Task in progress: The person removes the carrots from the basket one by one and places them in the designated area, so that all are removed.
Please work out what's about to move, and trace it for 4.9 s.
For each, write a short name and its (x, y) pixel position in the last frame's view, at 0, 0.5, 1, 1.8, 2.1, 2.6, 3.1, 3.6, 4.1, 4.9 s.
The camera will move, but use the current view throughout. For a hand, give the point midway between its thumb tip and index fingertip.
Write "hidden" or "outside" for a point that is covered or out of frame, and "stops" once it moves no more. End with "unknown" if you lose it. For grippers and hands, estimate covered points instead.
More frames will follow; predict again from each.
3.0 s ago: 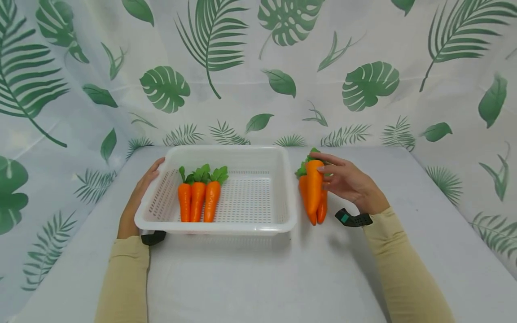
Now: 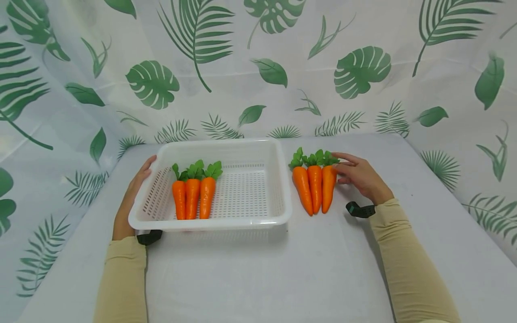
right hand: (341, 159) (360, 145) (348, 133) (301, 123) (288, 121) (263, 128) (242, 136) (229, 143) (221, 153) (219, 166)

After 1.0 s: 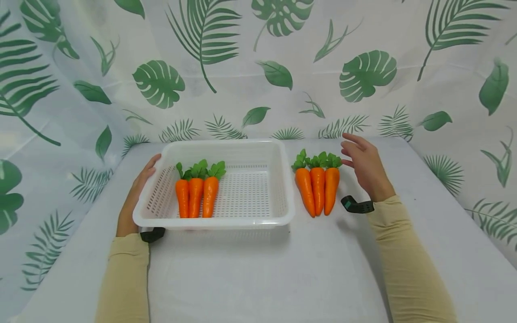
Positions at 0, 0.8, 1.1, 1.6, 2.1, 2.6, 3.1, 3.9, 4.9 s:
right hand: (352, 136) (305, 125) (292, 123) (267, 129) (247, 137) (234, 144) (225, 153) (222, 166) (217, 178)

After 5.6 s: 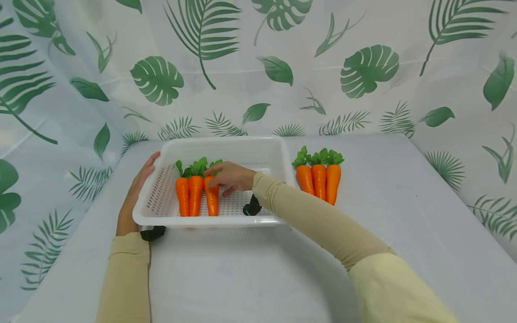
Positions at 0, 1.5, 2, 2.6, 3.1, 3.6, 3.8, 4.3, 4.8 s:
orange toy carrot with green leaves: (212, 193) (213, 191) (213, 189) (213, 184) (213, 180) (212, 178) (212, 178) (212, 176) (225, 170)
right hand: (215, 181) (217, 182) (217, 178) (217, 171) (217, 166) (216, 162) (216, 160) (216, 158) (229, 151)

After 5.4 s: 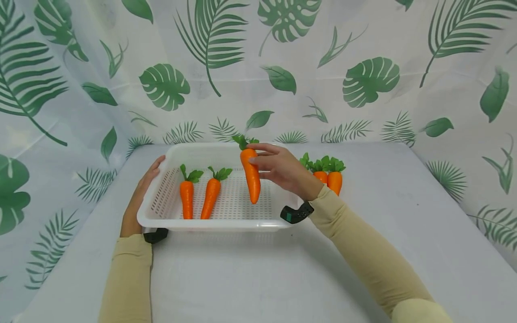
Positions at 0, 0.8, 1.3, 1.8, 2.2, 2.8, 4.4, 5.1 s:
orange toy carrot with green leaves: (251, 172) (272, 171) (286, 170) (303, 172) (314, 172) (328, 173) (346, 184) (345, 189)
right hand: (258, 154) (278, 152) (292, 151) (310, 153) (321, 152) (335, 155) (353, 168) (352, 172)

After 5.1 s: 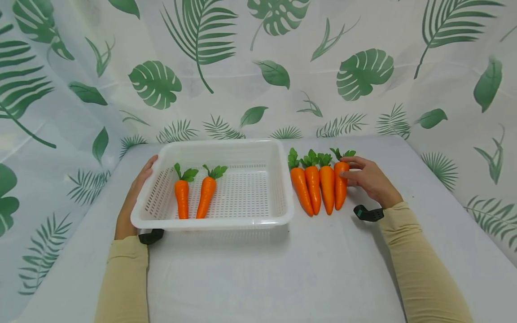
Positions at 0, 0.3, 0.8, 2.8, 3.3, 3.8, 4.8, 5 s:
right hand: (348, 166) (348, 167) (347, 167) (355, 144) (341, 134) (325, 124) (281, 114) (272, 116)

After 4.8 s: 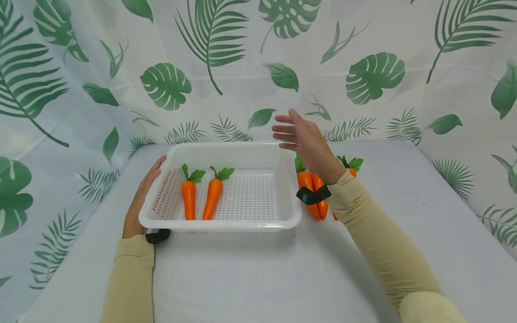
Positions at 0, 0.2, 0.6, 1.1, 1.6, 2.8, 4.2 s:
right hand: (290, 116) (280, 119) (269, 125) (260, 134) (248, 141) (225, 155) (222, 177)

